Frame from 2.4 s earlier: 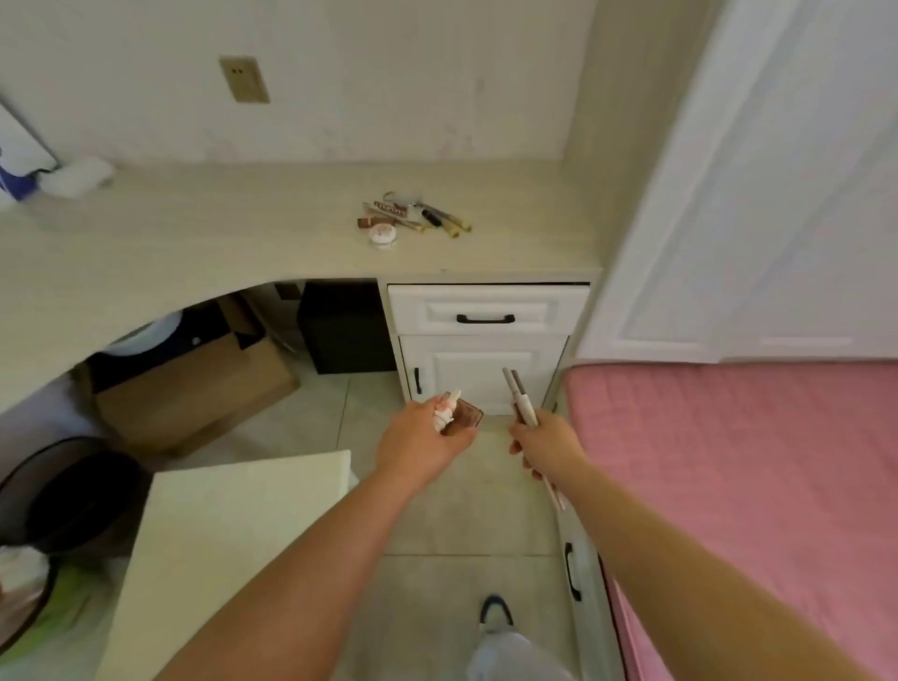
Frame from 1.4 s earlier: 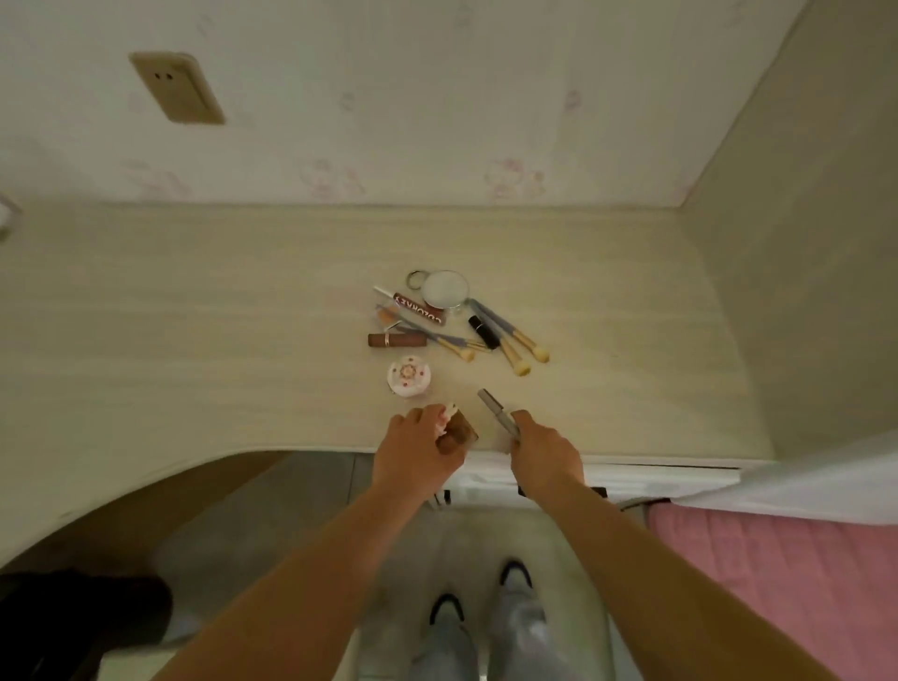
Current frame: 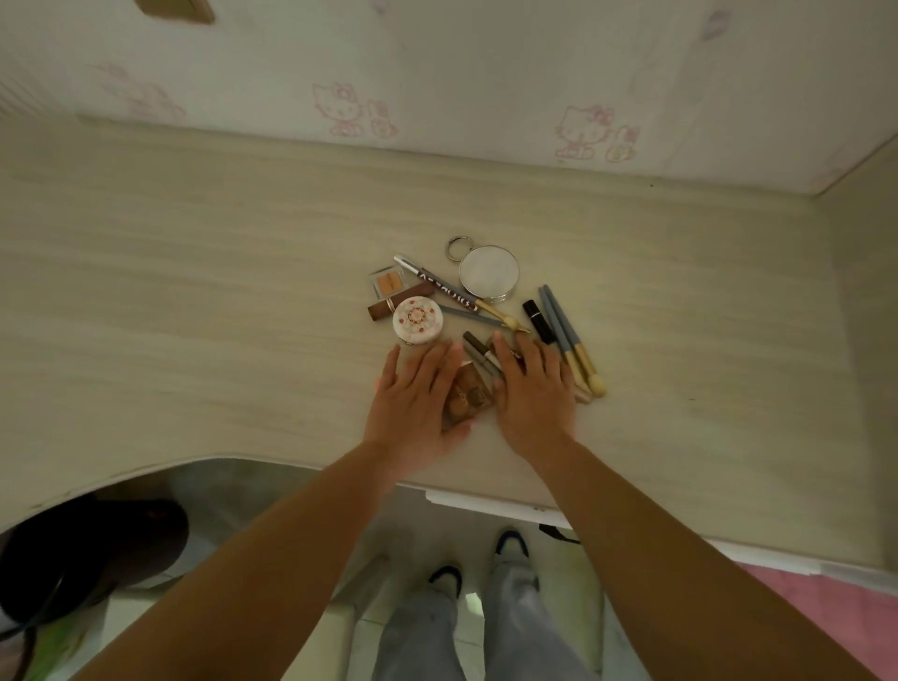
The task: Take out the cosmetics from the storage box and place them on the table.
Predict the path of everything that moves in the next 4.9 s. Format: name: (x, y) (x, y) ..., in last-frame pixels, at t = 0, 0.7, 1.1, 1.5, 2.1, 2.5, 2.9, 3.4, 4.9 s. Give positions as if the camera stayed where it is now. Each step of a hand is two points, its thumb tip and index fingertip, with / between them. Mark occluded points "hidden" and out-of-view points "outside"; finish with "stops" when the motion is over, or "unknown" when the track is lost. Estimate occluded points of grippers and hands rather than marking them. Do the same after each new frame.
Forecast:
bunch of makeup pencils: (485, 357) (518, 382) stops
left hand: (472, 420)/(450, 351) (602, 575)/(643, 516) outside unknown
right hand: (497, 378)/(501, 334) (652, 585)/(686, 550) outside unknown

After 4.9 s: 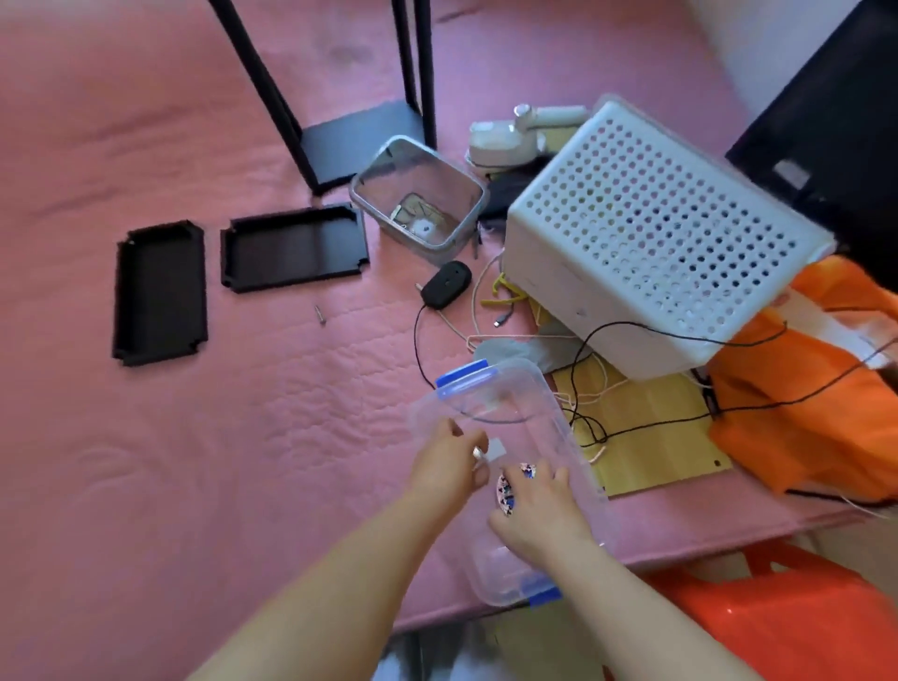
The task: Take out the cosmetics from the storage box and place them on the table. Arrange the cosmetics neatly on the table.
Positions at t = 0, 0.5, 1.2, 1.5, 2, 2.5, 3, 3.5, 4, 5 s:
rose-gold compact with blue patterned lid: (514, 487) (196, 674) outside hidden hidden hidden hidden hidden hidden hidden
small clear square eyeshadow pan, mauve: (478, 455) outside hidden hidden hidden hidden hidden hidden hidden hidden
left hand: (482, 463)/(484, 446) outside unknown
right hand: (497, 503)/(505, 465) outside/(152, 679) unknown

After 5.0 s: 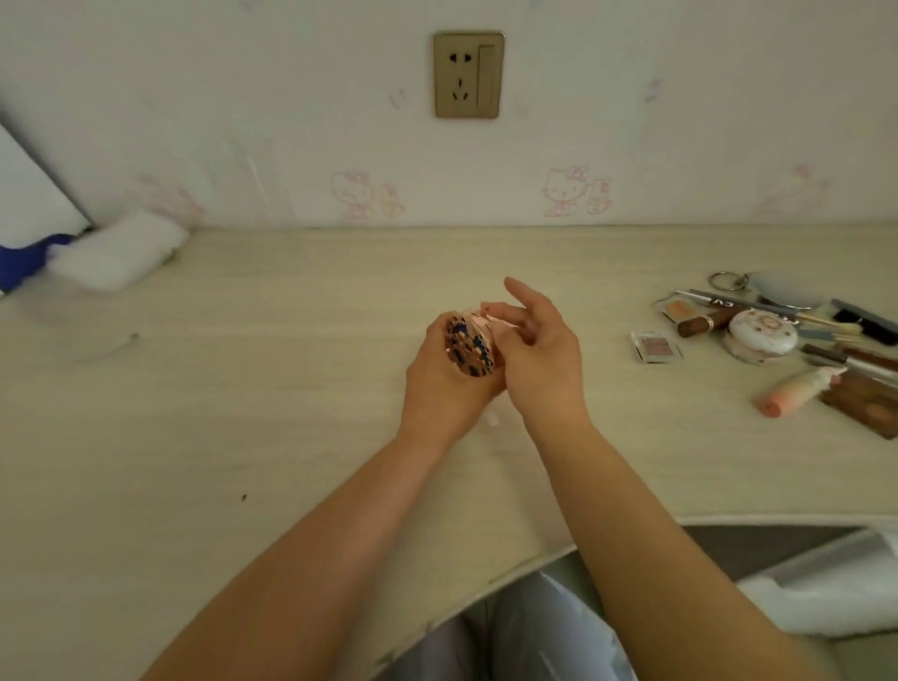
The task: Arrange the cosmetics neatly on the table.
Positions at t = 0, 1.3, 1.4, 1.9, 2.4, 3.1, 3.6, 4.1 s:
rose-gold compact with blue patterned lid: (471, 344) (499, 329) (491, 334) (490, 334) (500, 315) (487, 310) (468, 315) (469, 300)
left hand: (516, 367)/(481, 322) (515, 370)/(478, 281) (510, 371)/(484, 278) (521, 357)/(485, 292) (531, 329)/(484, 285) (483, 291)/(466, 275) (473, 310)/(440, 275) (473, 300)/(445, 257)
right hand: (500, 325)/(502, 276) (514, 304)/(475, 307) (506, 305)/(469, 316) (511, 318)/(459, 324) (504, 306)/(458, 300) (502, 311)/(455, 309) (508, 309)/(507, 286) (464, 321)/(487, 303)

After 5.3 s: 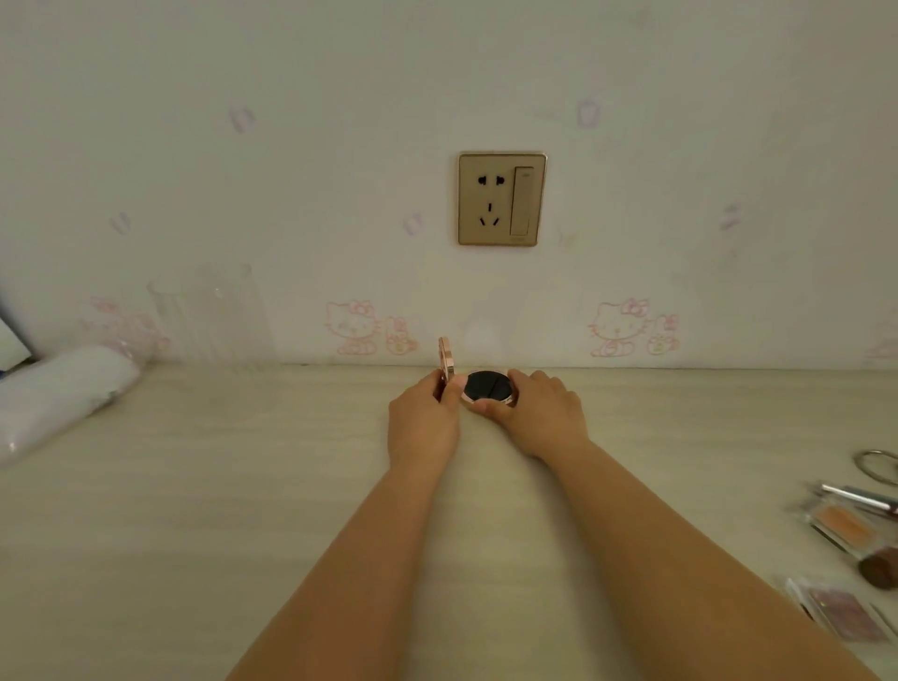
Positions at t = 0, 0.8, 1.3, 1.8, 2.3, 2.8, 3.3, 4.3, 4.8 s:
white round compact with floral lid: outside outside outside outside (715, 506) (558, 503) (574, 521) (566, 507) (551, 510)
left hand: (457, 370)/(461, 390) (861, 612)/(876, 587) outside outside (823, 565)/(727, 505) (625, 549)/(570, 453) (623, 576)/(581, 491) (619, 546)/(558, 476) (586, 523)/(525, 462)
right hand: (473, 395)/(507, 391) outside outside outside (806, 518)/(752, 471) (594, 468)/(523, 501) (592, 472)/(545, 508) (586, 452)/(540, 503) (606, 461)/(548, 485)

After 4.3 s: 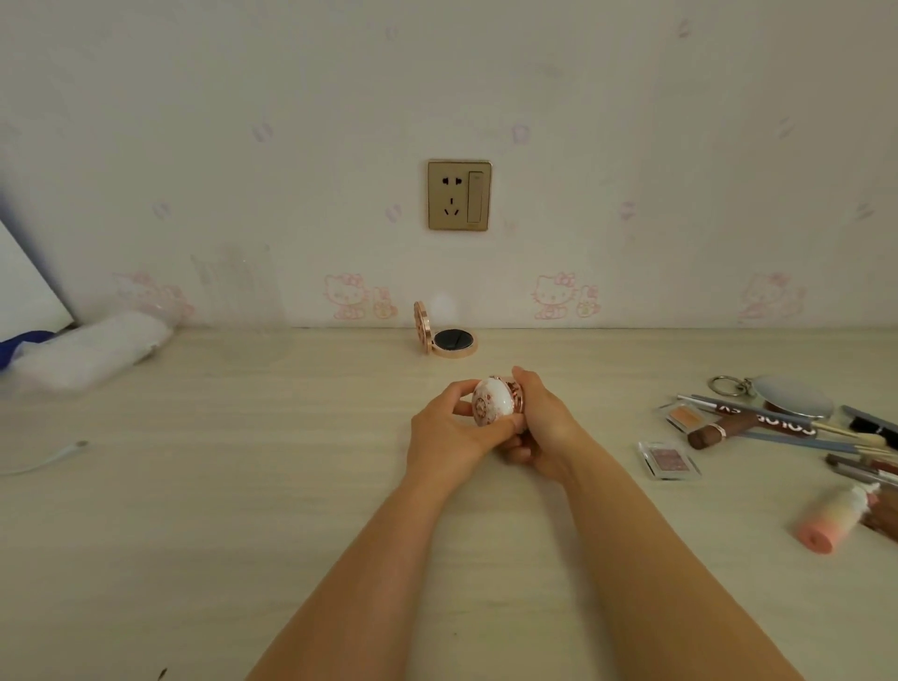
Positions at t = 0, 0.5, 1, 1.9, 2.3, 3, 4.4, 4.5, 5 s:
white round compact with floral lid: (497, 402) (487, 404) (486, 405) (508, 354) (505, 336) (508, 335) stops
left hand: (526, 418)/(492, 381) (506, 404)/(471, 373) (514, 422)/(486, 371) (527, 367)/(513, 337) (519, 344)/(505, 316) (507, 333)/(492, 322) (655, 405)/(659, 403) (716, 407)/(721, 404) (815, 412)/(772, 376)
right hand: (512, 368)/(481, 401) (526, 375)/(489, 395) (508, 414)/(493, 388) (525, 368)/(514, 346) (524, 350)/(513, 328) (521, 343)/(515, 334) (716, 410)/(699, 402) (791, 423)/(766, 418) (877, 412)/(855, 406)

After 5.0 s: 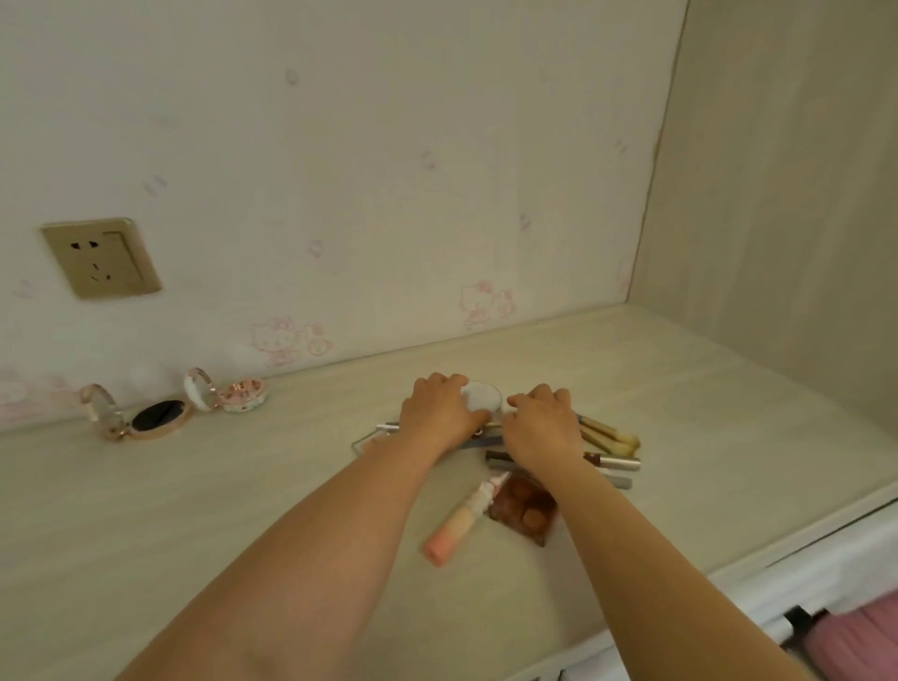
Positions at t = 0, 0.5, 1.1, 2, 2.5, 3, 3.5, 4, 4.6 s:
silver round compact with key ring: (481, 399) (467, 360) (192, 435) (114, 517) (88, 521) (96, 520) (113, 525) (116, 526) (113, 514)
left hand: (488, 410)/(466, 382) (489, 376)/(454, 333) (218, 438)/(180, 402) (132, 537)/(105, 478) (98, 533)/(82, 490) (102, 544)/(77, 493) (116, 548)/(99, 484) (123, 540)/(101, 491) (57, 519)/(51, 491)
right hand: (514, 404)/(514, 398) (495, 377)/(492, 367) (222, 424)/(189, 458) (131, 486)/(64, 513) (76, 513)/(40, 526) (106, 500)/(56, 523) (130, 489)/(63, 543) (133, 502)/(57, 552) (150, 507)/(86, 517)

